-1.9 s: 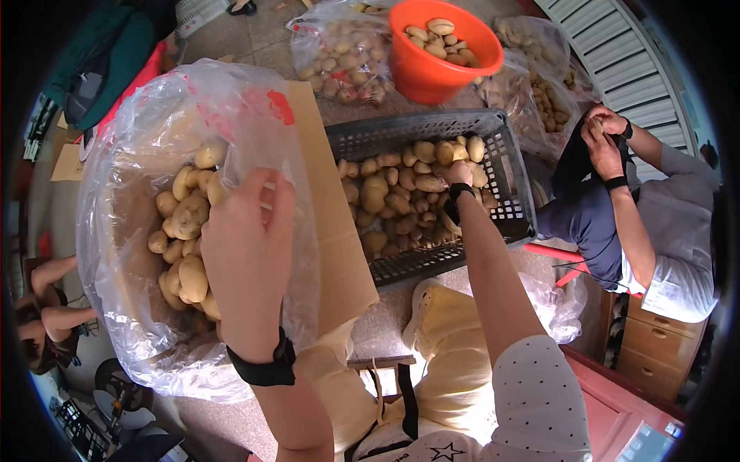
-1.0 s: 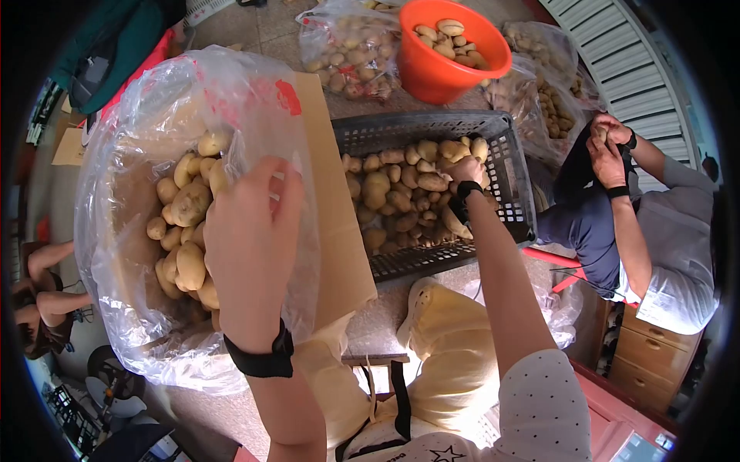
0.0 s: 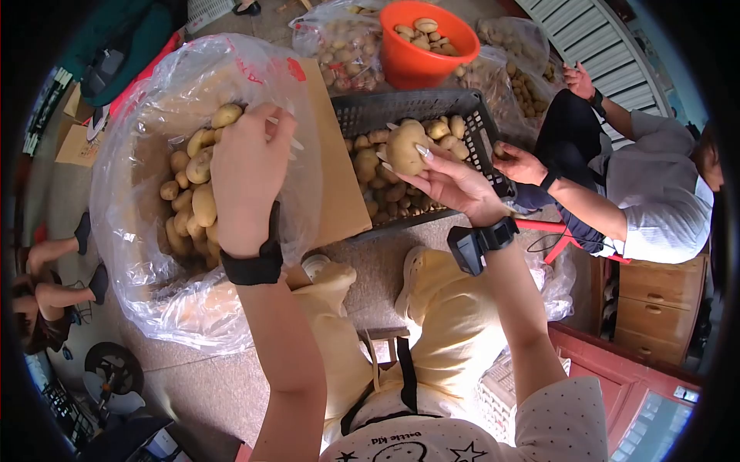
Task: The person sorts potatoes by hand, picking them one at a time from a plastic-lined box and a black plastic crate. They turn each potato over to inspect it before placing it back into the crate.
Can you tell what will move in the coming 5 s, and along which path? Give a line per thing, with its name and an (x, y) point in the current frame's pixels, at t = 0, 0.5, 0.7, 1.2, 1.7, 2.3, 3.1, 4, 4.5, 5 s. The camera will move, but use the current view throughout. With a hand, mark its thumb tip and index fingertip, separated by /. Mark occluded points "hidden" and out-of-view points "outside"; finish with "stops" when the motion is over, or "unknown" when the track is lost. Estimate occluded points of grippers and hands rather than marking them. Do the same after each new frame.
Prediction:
large round potato: (407, 148) (409, 164) (407, 175) (418, 184) (420, 172) (407, 171) (405, 164) (387, 151) (391, 146) (386, 140)
left hand: (286, 118)/(280, 118) (285, 119)/(277, 118) (283, 120)/(271, 115) (350, 92)/(359, 111) (328, 98)/(337, 110) (355, 120)/(354, 128) (416, 184)/(398, 129) (409, 149)/(394, 136) (408, 185)/(417, 123) (415, 152)/(399, 129)
right hand: (424, 151)/(402, 141) (426, 177)/(400, 146) (425, 192)/(395, 152) (440, 211)/(399, 158) (436, 175)/(407, 152) (430, 153)/(393, 172) (424, 142)/(383, 177) (425, 144)/(393, 187) (429, 141)/(400, 180) (426, 142)/(393, 179)

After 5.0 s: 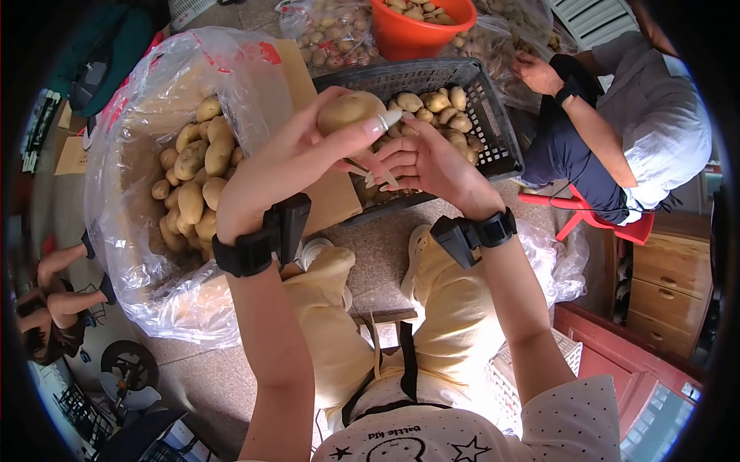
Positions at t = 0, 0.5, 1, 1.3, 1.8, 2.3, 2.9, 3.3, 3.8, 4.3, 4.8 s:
large round potato: (350, 117) (339, 114) (238, 108) (177, 141) hidden hidden hidden hidden hidden hidden hidden
left hand: (381, 127)/(370, 103) (339, 81)/(355, 113) (245, 85)/(257, 100) (183, 121)/(167, 135) (215, 100)/(201, 84) (301, 71)/(311, 57) (358, 80)/(350, 70) (353, 80)/(345, 71) (327, 62)/(321, 58) (298, 49)/(304, 57) (302, 50)/(308, 62)
right hand: (410, 114)/(376, 158) (406, 118)/(377, 160) (400, 131)/(380, 157) (395, 130)/(374, 158) (387, 163)/(395, 187) (397, 184)/(406, 191) (392, 196)/(403, 200) (392, 198)/(405, 201) (458, 122)/(454, 132) (469, 150)/(476, 154) (467, 162)/(475, 157)

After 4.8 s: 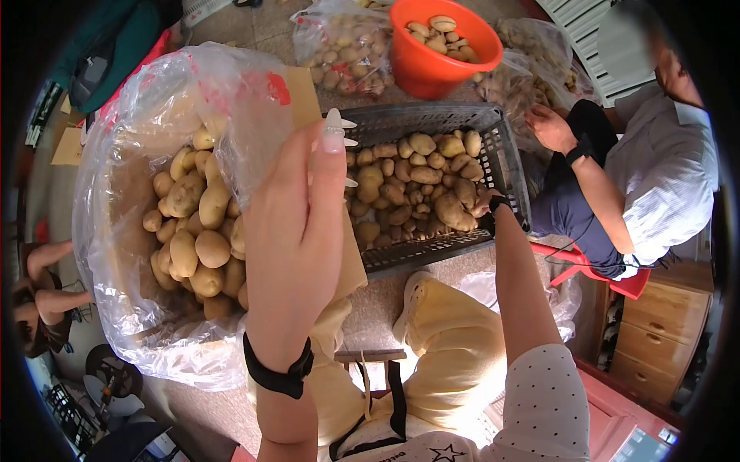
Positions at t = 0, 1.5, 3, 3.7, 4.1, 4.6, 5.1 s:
smooth oval yellow potato: hidden hidden (386, 287) (403, 315) (415, 326) (407, 277) (410, 269)
left hand: (325, 137)/(329, 138) (323, 142)/(334, 148) (345, 215)/(327, 189) (366, 235)/(382, 208) (374, 239)/(386, 205) (375, 245)/(388, 212) (403, 319)/(422, 250)
right hand: (473, 210)/(481, 205) (455, 209)/(473, 205) (401, 297)/(371, 261) (424, 337)/(379, 280) (439, 349)/(382, 295) (431, 274)/(391, 253) (432, 239)/(390, 252)

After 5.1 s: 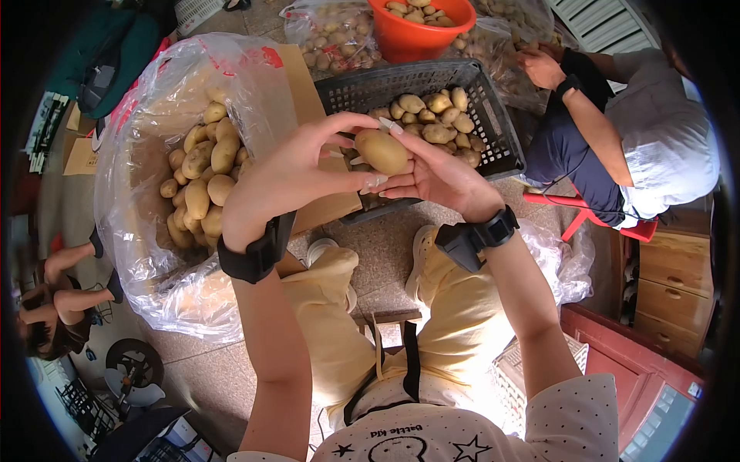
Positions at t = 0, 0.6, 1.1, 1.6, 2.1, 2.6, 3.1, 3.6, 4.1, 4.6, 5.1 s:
smooth oval yellow potato: (380, 151) (374, 157) (367, 150) (358, 152) (330, 152) (210, 128) hidden hidden hidden hidden hidden
left hand: (374, 181)/(384, 126) (376, 158)/(373, 140) (388, 171)/(379, 131) (373, 177)/(362, 140) (353, 179)/(369, 131) (234, 123)/(228, 107) (215, 119)/(196, 108) (185, 341)/(192, 312) (324, 425)/(249, 418) (319, 397)/(286, 398) (302, 372)/(281, 354)
right hand: (397, 128)/(369, 154) (395, 131)/(360, 173) (392, 132)/(359, 189) (383, 141)/(349, 203) (382, 141)/(341, 195) (386, 134)/(343, 172) (420, 116)/(394, 135) (415, 264)/(434, 205) (502, 357)/(562, 258) (511, 369)/(553, 266) (492, 351)/(496, 284)

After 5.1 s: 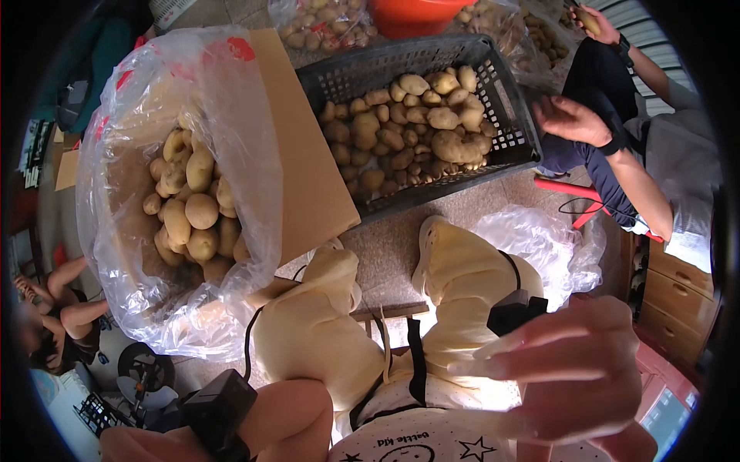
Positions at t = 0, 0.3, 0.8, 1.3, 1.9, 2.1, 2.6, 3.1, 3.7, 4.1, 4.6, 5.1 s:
oblong yellow-brown potato: hidden hidden hidden hidden hidden hidden hidden hidden (448, 116) (393, 154) (410, 216) (398, 209)
left hand: outside outside outside outside outside outside (280, 129)/(310, 102) (286, 129)/(321, 108) (298, 131)/(325, 112) (320, 148)/(318, 133) (386, 225)/(383, 181) (402, 244)/(396, 180)
right hand: outside/(507, 440) outside/(508, 410) outside outside/(552, 447) (556, 98)/(534, 98) (496, 94)/(496, 95) (463, 127)/(473, 116) (456, 130)/(472, 117) (441, 111)/(452, 106) (420, 144)/(396, 135) (422, 227)/(393, 202) (420, 186)/(378, 203)

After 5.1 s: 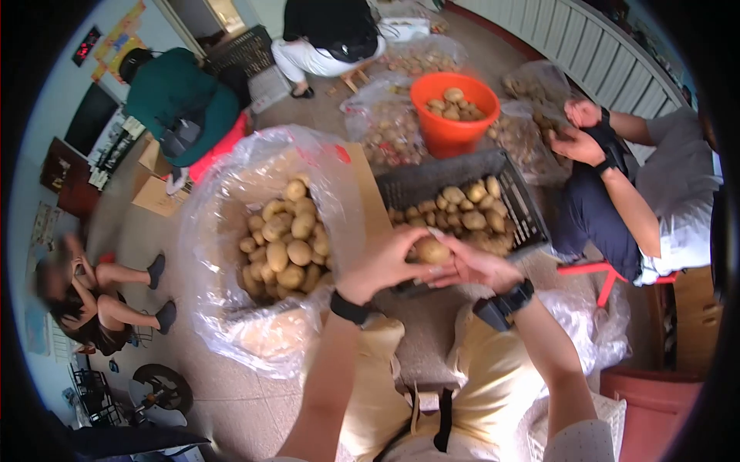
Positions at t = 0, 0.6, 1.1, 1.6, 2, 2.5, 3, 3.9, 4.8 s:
oblong yellow-brown potato: (431, 249) (432, 248) (423, 244) (424, 247) (426, 243) (426, 246) (417, 247) (426, 242) (284, 224)
left hand: (433, 269)/(431, 234) (436, 264)/(433, 232) (429, 261)/(413, 237) (429, 261)/(416, 236) (431, 261)/(423, 222) (435, 264)/(425, 229) (428, 264)/(414, 236) (435, 260)/(430, 226) (314, 225)/(292, 216)
right hand: (441, 232)/(421, 250) (445, 227)/(418, 258) (439, 230)/(419, 249) (432, 235)/(417, 253) (436, 230)/(420, 250) (439, 227)/(423, 253) (432, 234)/(421, 261) (437, 238)/(426, 243) (449, 226)/(432, 234)

